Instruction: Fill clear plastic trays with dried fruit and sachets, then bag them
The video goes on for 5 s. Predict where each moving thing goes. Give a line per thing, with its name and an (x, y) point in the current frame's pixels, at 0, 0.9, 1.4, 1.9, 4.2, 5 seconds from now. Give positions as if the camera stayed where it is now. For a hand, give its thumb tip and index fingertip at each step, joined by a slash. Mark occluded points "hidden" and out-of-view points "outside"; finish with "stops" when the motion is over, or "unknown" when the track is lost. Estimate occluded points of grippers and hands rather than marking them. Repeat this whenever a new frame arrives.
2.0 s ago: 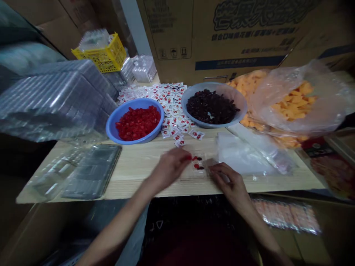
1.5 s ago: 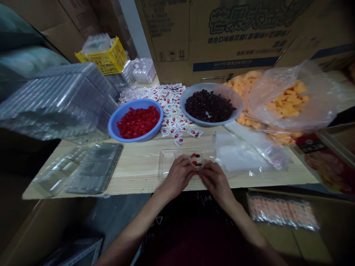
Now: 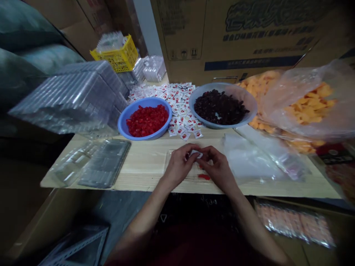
clear plastic compartment tray: (189, 167) (191, 164) (195, 161) (192, 163) (190, 165) (188, 167)
small white and red sachet: (195, 154) (186, 171) stops
small white and red sachet: (199, 155) (185, 158) stops
orange mango-shaped piece: hidden hidden hidden (331, 107) (180, 171) (172, 175)
orange mango-shaped piece: hidden hidden hidden hidden outside (173, 157)
left hand: (198, 154)/(200, 150) (190, 173)/(186, 163) (188, 159)/(186, 152) (181, 160)/(181, 155) (183, 165)/(182, 156) (173, 161)/(176, 149)
right hand: (197, 159)/(200, 154) (230, 172)/(226, 157) (299, 109)/(299, 109) (320, 108)/(326, 104) outside (174, 155)/(175, 154)

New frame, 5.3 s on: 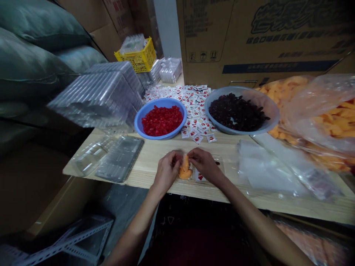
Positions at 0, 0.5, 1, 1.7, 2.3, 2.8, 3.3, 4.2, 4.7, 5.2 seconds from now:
clear plastic compartment tray: (200, 169) (200, 169) (200, 169) (200, 169) (200, 169) (200, 169) (193, 172) (201, 172) stops
left hand: (179, 161)/(182, 161) (180, 162)/(181, 160) (178, 164)/(180, 162) (181, 165)/(184, 157) (179, 170)/(187, 169) (183, 170)/(184, 165) (181, 165)/(180, 164) (132, 157)/(130, 162) (131, 158)/(131, 162) (126, 161)/(127, 160)
right hand: (190, 159)/(187, 159) (183, 167)/(181, 152) (187, 169)/(184, 162) (190, 166)/(189, 167) (190, 167)/(186, 166) (189, 163)/(184, 163) (193, 162)/(188, 162) (198, 185)/(191, 161) (200, 184)/(194, 162) (199, 183)/(195, 161)

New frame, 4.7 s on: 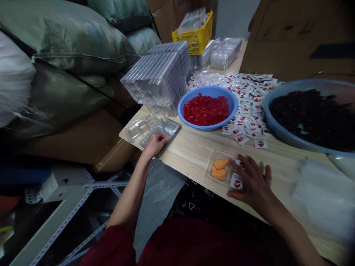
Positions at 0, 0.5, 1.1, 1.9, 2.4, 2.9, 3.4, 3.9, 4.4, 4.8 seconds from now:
clear plastic compartment tray: (236, 174) (236, 174) (236, 174) (236, 169) (242, 181) (221, 165) (217, 163) (219, 162) (224, 162) (263, 183)
clear plastic lid: (163, 134) (161, 134) (208, 144) (242, 169) (252, 184) (231, 167) (227, 163) (224, 162) (231, 166) (283, 192)
clear plastic bag: (326, 197) (326, 197) (326, 197) (326, 197) (326, 197) (354, 204) (342, 198) (342, 194) (342, 202) outside
left hand: (169, 138)/(167, 142) (164, 140)/(165, 139) (193, 173)/(198, 177) (218, 155)/(214, 148) (227, 173)/(221, 160) (220, 171)/(216, 160) (217, 168)/(213, 158) (214, 168)/(212, 157) (220, 169)/(217, 158) (265, 190)/(252, 172)
right hand: (231, 186)/(231, 162) (231, 186)/(233, 162) (229, 168)/(229, 152) (264, 179)/(271, 169) (277, 190)/(289, 173) (306, 201)/(319, 201) (306, 202)/(307, 207) (303, 199)/(307, 206) (311, 199)/(318, 210) (315, 205)/(320, 210)

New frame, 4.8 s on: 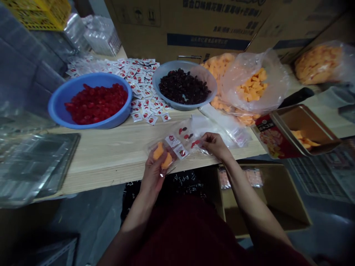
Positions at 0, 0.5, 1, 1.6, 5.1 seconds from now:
clear plastic compartment tray: (175, 147) (180, 153) (182, 154) (192, 149) hidden
clear plastic lid: (175, 146) (180, 152) (182, 153) (192, 148) hidden
left hand: (169, 152)/(162, 144) (173, 157)/(165, 149) (175, 159)/(168, 148) (186, 153)/(181, 148) outside
right hand: (198, 143)/(201, 144) (202, 140)/(203, 140) (203, 134)/(201, 135) (205, 154)/(203, 157) unknown

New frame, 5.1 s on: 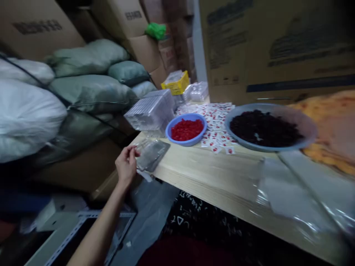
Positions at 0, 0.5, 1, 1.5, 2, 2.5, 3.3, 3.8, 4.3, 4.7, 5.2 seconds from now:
clear plastic compartment tray: (142, 144) (138, 146) (135, 149) (134, 149) (136, 149) (133, 143) (148, 144) (213, 172) stops
red dried fruit piece: hidden hidden hidden hidden hidden hidden hidden hidden hidden (182, 127) (228, 168)
dark dried fruit piece: hidden hidden hidden hidden hidden hidden hidden hidden hidden (300, 126) (231, 171)
left hand: (138, 152)/(140, 150) (141, 148)/(140, 148) (146, 149)/(145, 149) (144, 150)/(142, 152) (143, 149)/(142, 152) (128, 146)/(131, 145) (129, 146)/(130, 150) (183, 135)/(183, 132) (186, 132)/(181, 133) (181, 129)/(182, 127) (226, 168)/(228, 171)

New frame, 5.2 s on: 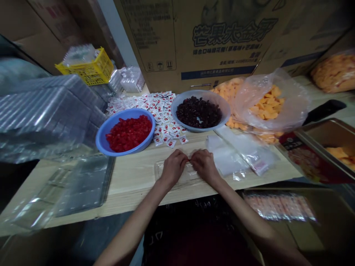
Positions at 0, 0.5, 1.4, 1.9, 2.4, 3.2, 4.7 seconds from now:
red dried fruit piece: hidden hidden (166, 148) (191, 169) stops
dark dried fruit piece: hidden hidden (196, 155) (194, 163) (194, 164) stops
left hand: (187, 160)/(189, 162) (134, 139)/(131, 138) (162, 150)/(164, 147) (168, 151)/(170, 151) (136, 139)/(136, 137) (195, 175)/(199, 174) (173, 161)/(168, 155)
right hand: (191, 161)/(190, 162) (215, 116)/(213, 116) (201, 154)/(200, 155) (198, 164)/(194, 166) (196, 170)/(191, 164) (199, 175)/(197, 174) (186, 143)/(181, 143)

